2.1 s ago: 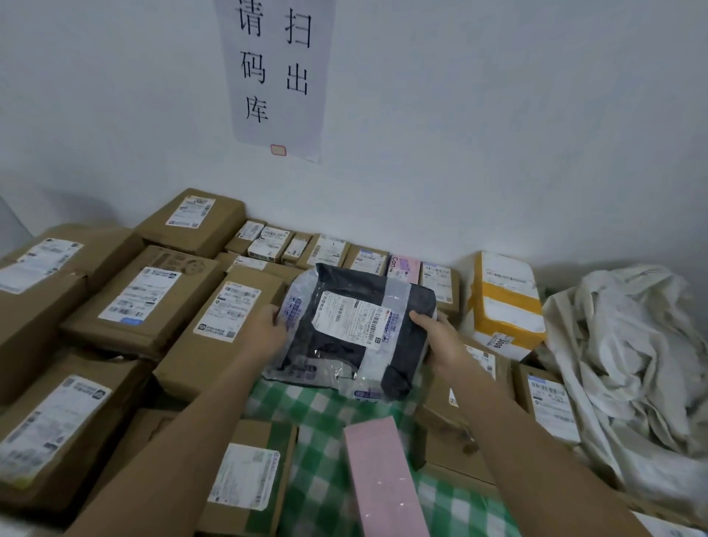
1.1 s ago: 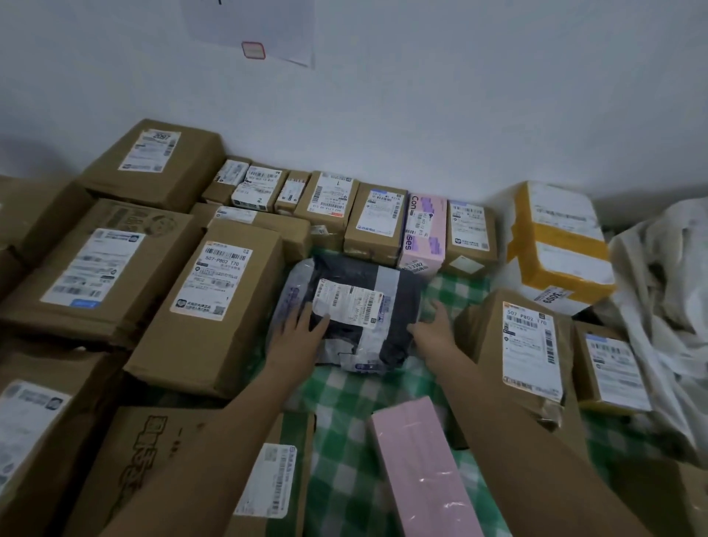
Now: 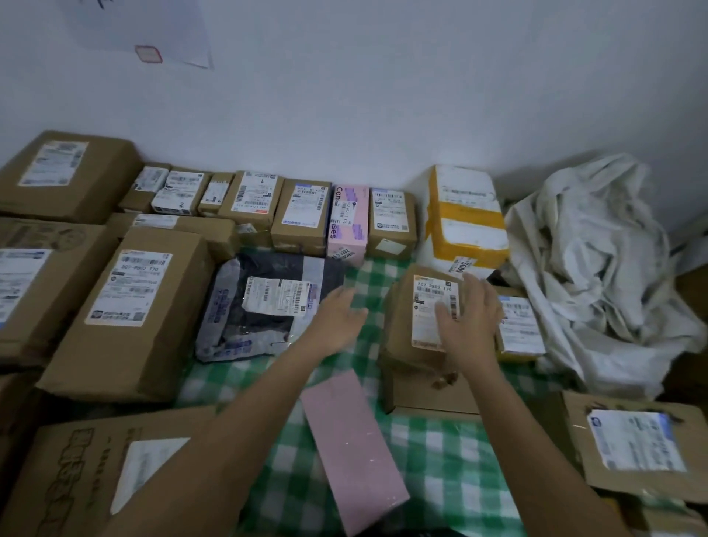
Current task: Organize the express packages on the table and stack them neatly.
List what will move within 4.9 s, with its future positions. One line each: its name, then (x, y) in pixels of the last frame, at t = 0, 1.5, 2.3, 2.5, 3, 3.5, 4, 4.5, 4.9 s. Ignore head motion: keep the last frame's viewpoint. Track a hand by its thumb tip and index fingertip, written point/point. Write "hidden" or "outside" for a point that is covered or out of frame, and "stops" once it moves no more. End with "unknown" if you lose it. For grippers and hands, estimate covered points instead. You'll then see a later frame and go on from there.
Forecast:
brown box with clear tape: (426, 319) (357, 307) (380, 286) (398, 265) (398, 277) (398, 273) (398, 279) stops
flat brown cardboard box: (429, 390) (442, 353) (464, 407) stops
left hand: (365, 306)/(361, 288) (341, 291)/(322, 286) (359, 271)/(348, 270) (375, 257)/(356, 263) (395, 283)/(382, 268) (394, 309)/(385, 282) (398, 314)/(386, 298) (426, 356)/(412, 338) (414, 337)/(420, 292)
right hand: (440, 302)/(464, 274) (388, 309)/(405, 274) (427, 276)/(415, 283) (420, 264)/(418, 263) (423, 273)/(425, 268) (405, 311)/(415, 276) (424, 360)/(452, 314) (486, 344)/(513, 327) (488, 332)/(529, 299)

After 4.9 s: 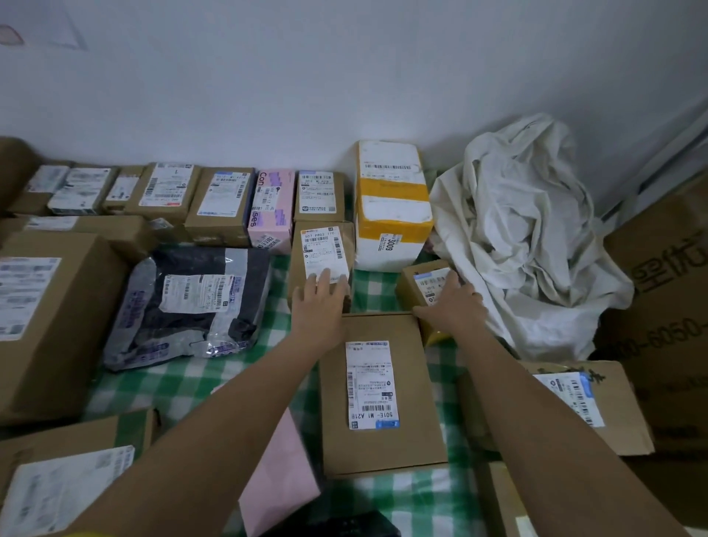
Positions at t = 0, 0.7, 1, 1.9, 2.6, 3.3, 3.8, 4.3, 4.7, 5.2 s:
small brown box with yellow side: (431, 292) (387, 280) (395, 283) stops
long pink box: (274, 465) (274, 465) (274, 465) (274, 465) (263, 423) (259, 392) (242, 379) (258, 373) (216, 417) (189, 430)
left hand: (337, 321)/(341, 274) (351, 329)/(341, 277) (344, 325)/(314, 298) (267, 355)/(270, 334) (189, 412)/(179, 392) (263, 407)/(221, 360) (252, 430)/(220, 346) (248, 426)/(215, 347) (177, 402)/(174, 404) (156, 414)/(151, 393)
right hand: (415, 309)/(455, 271) (402, 304)/(395, 261) (396, 344)/(426, 321) (323, 385)/(321, 349) (214, 433)/(265, 350) (272, 353)/(308, 320) (257, 395)/(286, 359) (273, 356)/(290, 338) (214, 358)/(233, 342) (193, 422)/(206, 389)

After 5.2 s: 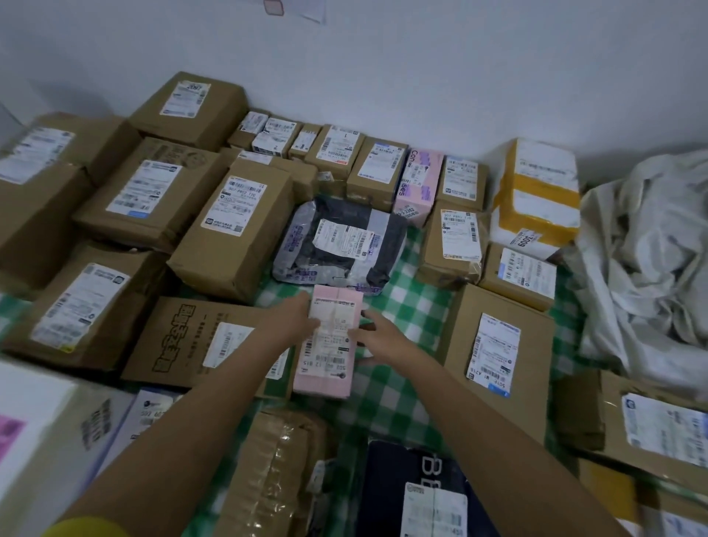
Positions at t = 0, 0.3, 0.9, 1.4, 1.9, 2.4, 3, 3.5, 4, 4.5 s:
flat brown cardboard box: (497, 360) (497, 360) (488, 365) (424, 352) (418, 350) stops
navy blue box: (426, 495) (426, 495) (426, 495) (426, 495) (426, 495) (426, 495) outside outside (594, 485) (553, 372)
left hand: (319, 319)/(314, 303) (400, 308)/(399, 293) (475, 340)/(460, 333) (402, 329)/(396, 341) (402, 322)/(392, 332) (415, 356)/(409, 338) (395, 468)/(373, 432) (393, 528)/(379, 500) (566, 454)/(535, 423) (527, 348)/(505, 335)
right hand: (347, 333)/(352, 314) (469, 310)/(467, 298) (512, 355)/(547, 356) (452, 345)/(472, 336) (447, 356)/(463, 345) (461, 375)/(463, 350) (483, 482)/(492, 449) outside/(477, 512) (660, 474)/(624, 448) (602, 372)/(599, 344)

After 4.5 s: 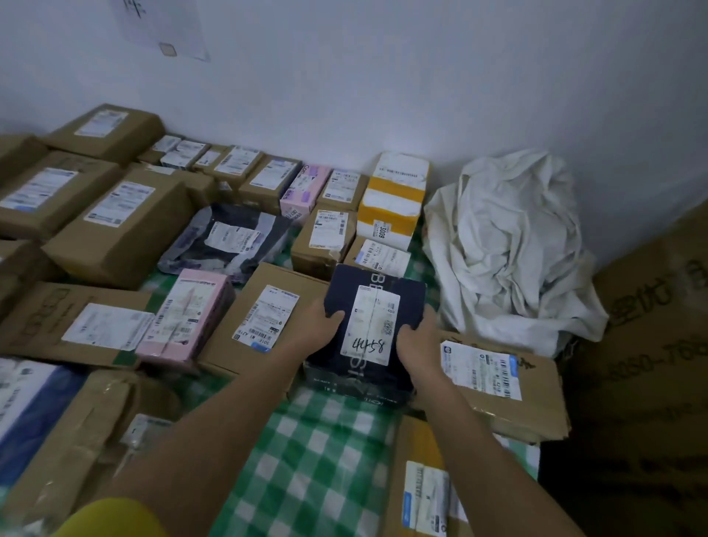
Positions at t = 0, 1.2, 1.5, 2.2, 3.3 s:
narrow box with yellow tape: (423, 482) (423, 482) (418, 483) (334, 469) (307, 448)
small brown box with white and blue label: (462, 504) (462, 504) (483, 485) (388, 468) (362, 454)
left hand: (344, 308)/(337, 303) (389, 395)/(397, 383) (403, 465)/(390, 438) (333, 476)/(305, 443) (310, 448)/(307, 438)
right hand: (408, 326)/(410, 305) (437, 410)/(440, 377) (442, 472)/(516, 446) (355, 471)/(425, 428) (309, 457)/(320, 425)

